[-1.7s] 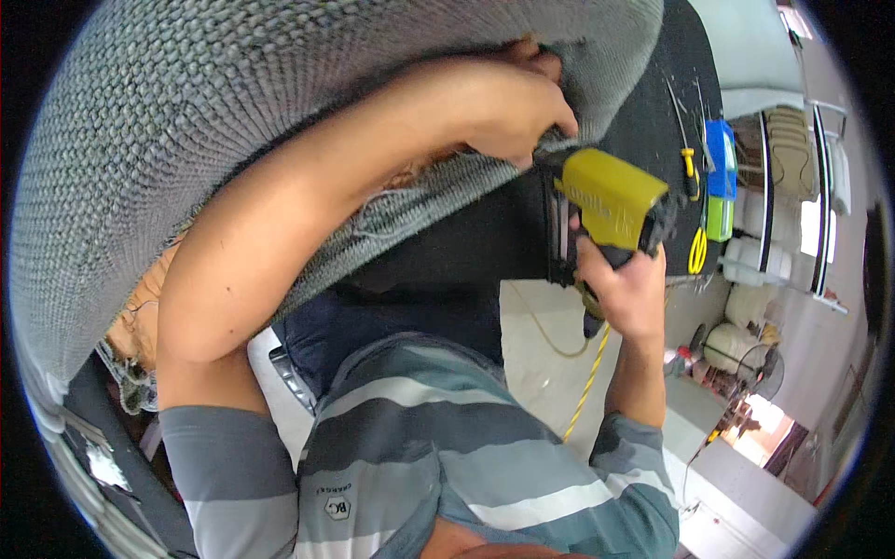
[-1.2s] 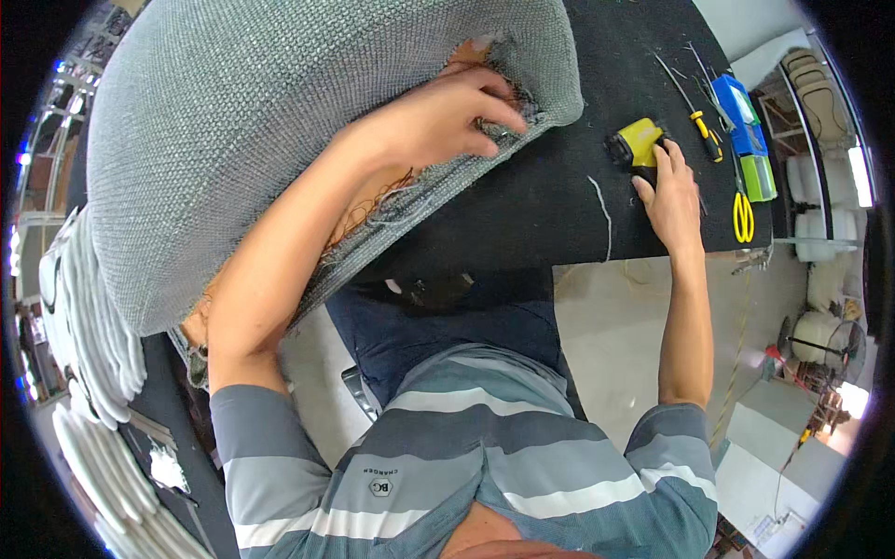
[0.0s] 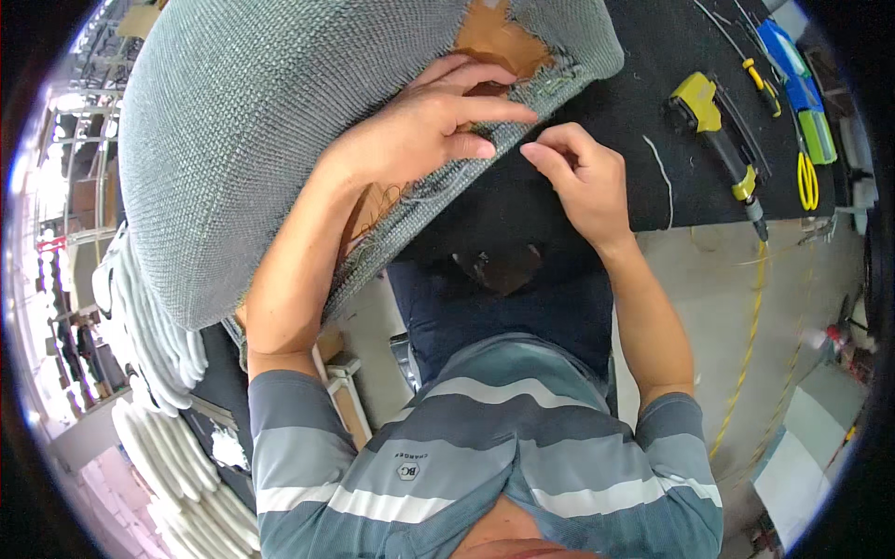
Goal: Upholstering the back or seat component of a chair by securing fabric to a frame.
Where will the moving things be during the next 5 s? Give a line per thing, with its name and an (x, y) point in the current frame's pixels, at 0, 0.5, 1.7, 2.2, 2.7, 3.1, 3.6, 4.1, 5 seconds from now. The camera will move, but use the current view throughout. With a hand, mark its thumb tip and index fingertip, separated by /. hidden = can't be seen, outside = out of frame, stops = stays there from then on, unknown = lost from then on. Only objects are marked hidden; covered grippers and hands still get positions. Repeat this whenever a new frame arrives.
yellow and black pneumatic staple gun: (715, 133) (715, 133) (715, 133) (715, 133) (715, 133) (703, 117) (666, 165) (650, 149) (642, 158)
grey fabric-covered chair seat with wooden base: (329, 119) (321, 108) (323, 114) (320, 105) (325, 101) (324, 122) (338, 150) (342, 154) (344, 162)
left hand: (486, 154)/(530, 117) (482, 144)/(539, 105) (485, 146)/(545, 101) (481, 146)/(542, 101) (478, 152)/(543, 102) (500, 149)/(557, 97) (507, 156)/(560, 102) (511, 160)/(564, 104) (516, 157)/(565, 101)
right hand: (528, 147)/(540, 144) (502, 152)/(513, 156) (508, 143)/(513, 168) (509, 140)/(511, 168) (519, 139)/(520, 160) (697, 143)/(718, 101) (651, 202)/(648, 165) (637, 190)/(630, 151) (628, 196)/(619, 158)

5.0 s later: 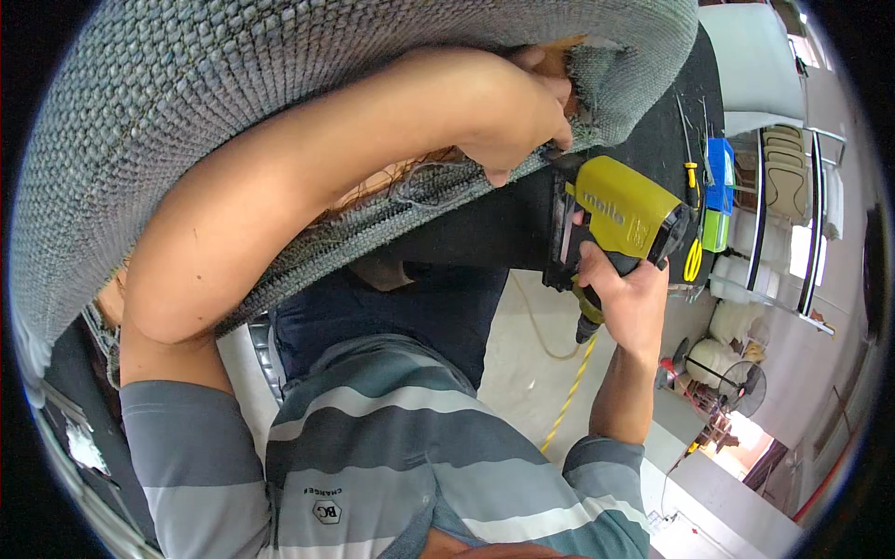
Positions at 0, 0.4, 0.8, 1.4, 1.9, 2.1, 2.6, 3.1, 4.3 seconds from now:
yellow and black pneumatic staple gun: (613, 225) (606, 228) (600, 233) (594, 238) (589, 237) (665, 209) (652, 219) stops
grey fabric-covered chair seat with wooden base: (280, 98) (279, 101) (275, 102) (268, 105) (267, 73) (297, 30) outside (284, 41) (342, 24)
left hand: (487, 171)/(556, 140) (487, 172)/(556, 140) (487, 170)/(558, 141) (487, 171)/(558, 144) (474, 159)/(551, 136) (474, 157)/(552, 136) (418, 134)/(485, 133) (75, 312)/(82, 283) (519, 112)/(554, 98)
right hand: (585, 249)/(587, 214) (577, 247)/(580, 221) (567, 259)/(571, 222) (561, 266)/(566, 231) (569, 265)/(574, 225) (641, 227)/(661, 202) (543, 204)/(540, 186) (492, 163)/(475, 135) (558, 108)/(537, 117)

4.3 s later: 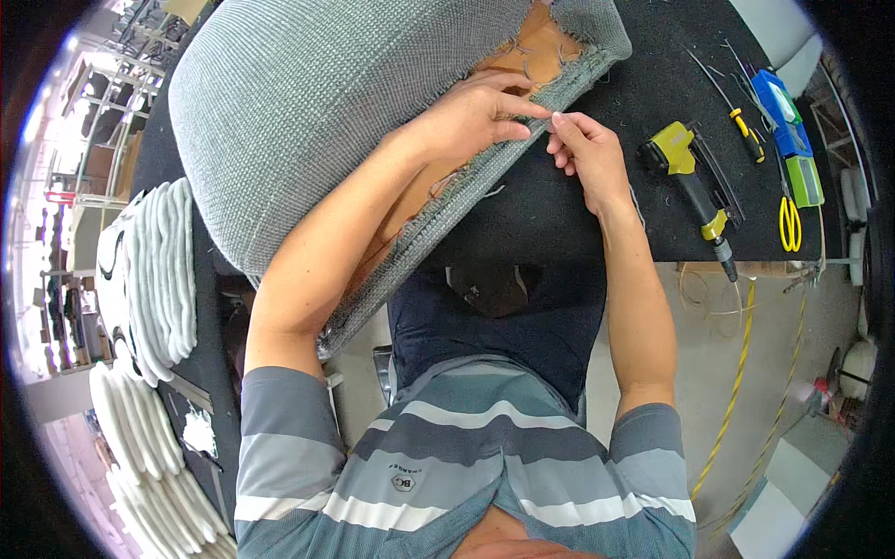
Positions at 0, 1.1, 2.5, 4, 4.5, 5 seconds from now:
yellow and black pneumatic staple gun: (692, 180) (692, 180) (643, 131) (636, 144) (629, 148) (625, 154)
grey fabric-covered chair seat with wooden base: (371, 119) (369, 124) (382, 159) (382, 163) (403, 141) (398, 146)
left hand: (521, 133)/(546, 109) (516, 156)/(550, 116) (530, 156)/(561, 118) (531, 160)/(554, 133) (533, 161)/(543, 139) (530, 161)/(519, 133)
right hand: (554, 115)/(546, 131) (557, 130)/(558, 144) (635, 158)/(627, 129) (625, 172)/(616, 142) (620, 178)/(609, 145) (615, 186)/(605, 153)

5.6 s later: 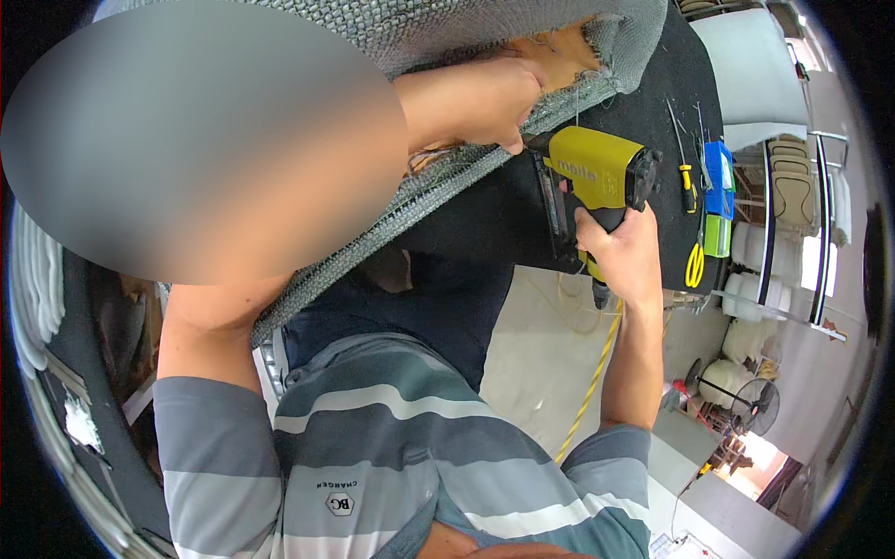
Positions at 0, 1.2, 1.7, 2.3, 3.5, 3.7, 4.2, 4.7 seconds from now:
yellow and black pneumatic staple gun: (594, 187) (632, 216) (632, 216) (632, 216) (587, 189) (584, 189) (578, 197) (576, 201)
grey fabric-covered chair seat with wooden base: (357, 84) (349, 52) (325, 62) (323, 64) (311, 108) (310, 113) stops
left hand: (506, 148)/(503, 120) (455, 149)/(490, 127) (441, 156)/(495, 129) (447, 160)/(502, 129) (460, 169)/(500, 138) (462, 169)/(495, 143) (463, 170)/(488, 146) (467, 164)/(474, 139)
right hand: (580, 216)/(576, 180) (559, 194)/(570, 178) (482, 169)/(471, 179) (528, 171)/(523, 172) (567, 217)/(571, 189) (567, 217)/(571, 184) (560, 228)/(563, 189) (555, 227)/(555, 192)

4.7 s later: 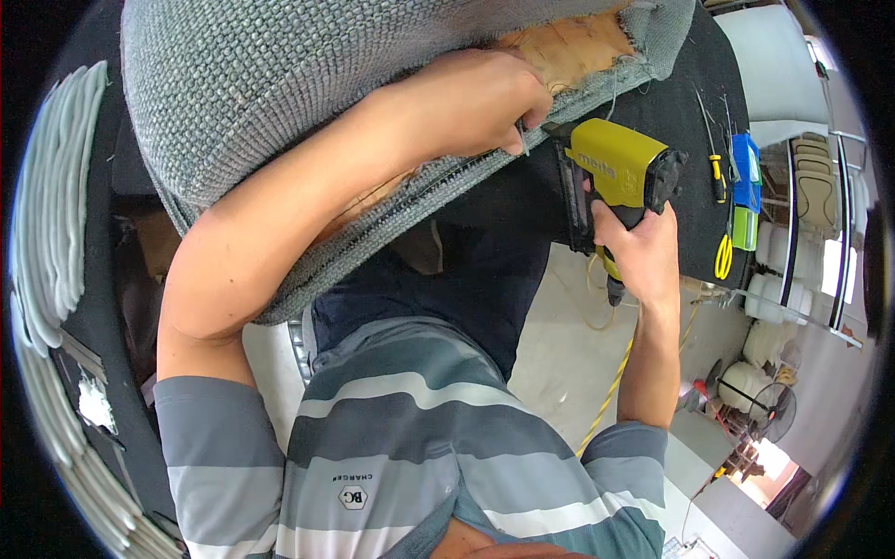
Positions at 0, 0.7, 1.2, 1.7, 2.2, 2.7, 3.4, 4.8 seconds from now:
yellow and black pneumatic staple gun: (615, 180) (609, 184) (600, 194) (652, 162) (666, 193) stops
grey fabric-covered chair seat with wooden base: (350, 91) (346, 96) (338, 98) (349, 43) (331, 22) outside (482, 12) (422, 50)
left hand: (510, 141)/(516, 117) (510, 142)/(516, 115) (506, 143)/(512, 114) (487, 139)/(506, 108) (190, 275)/(210, 252) (109, 301)/(172, 173) (319, 284)/(340, 241) (555, 162)/(585, 133)
right hand: (595, 205)/(594, 171) (589, 208)/(589, 182) (578, 224)/(579, 190) (643, 185)/(663, 162) (502, 209)/(492, 186) (545, 101)/(518, 83) (556, 145)/(550, 128) (576, 148)/(570, 153)

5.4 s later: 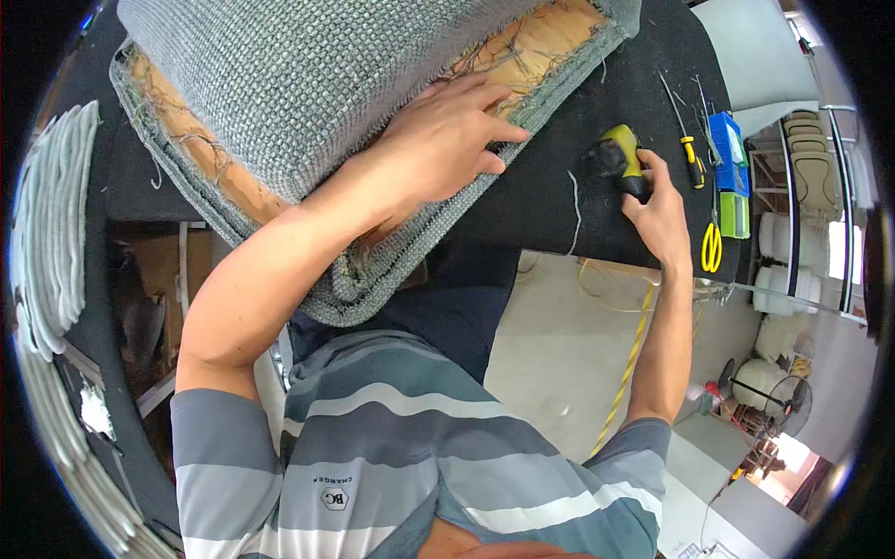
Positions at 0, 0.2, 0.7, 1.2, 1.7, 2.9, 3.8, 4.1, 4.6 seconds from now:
yellow and black pneumatic staple gun: (622, 161) (648, 168) (619, 158) (614, 166) (608, 175) (596, 186) (627, 172) stops
grey fabric-covered chair seat with wooden base: (343, 98) (347, 104) (341, 110) (342, 113) (340, 113) (340, 111) (333, 78) (331, 69) (333, 77)
left hand: (497, 164)/(526, 134) (500, 166)/(529, 135) (502, 168)/(529, 138) (501, 167)/(528, 138) (502, 167)/(520, 147) (500, 168)/(494, 146) (488, 169)/(483, 146) (467, 198)/(492, 165) (459, 201)/(487, 168)
right hand: (629, 194)/(647, 158) (636, 201)/(640, 164) (610, 188)/(605, 156) (605, 194)/(597, 163) (598, 201)/(590, 171) (588, 216)/(581, 186) (617, 197)/(633, 169) (617, 187)/(632, 158) (619, 194)/(636, 154)

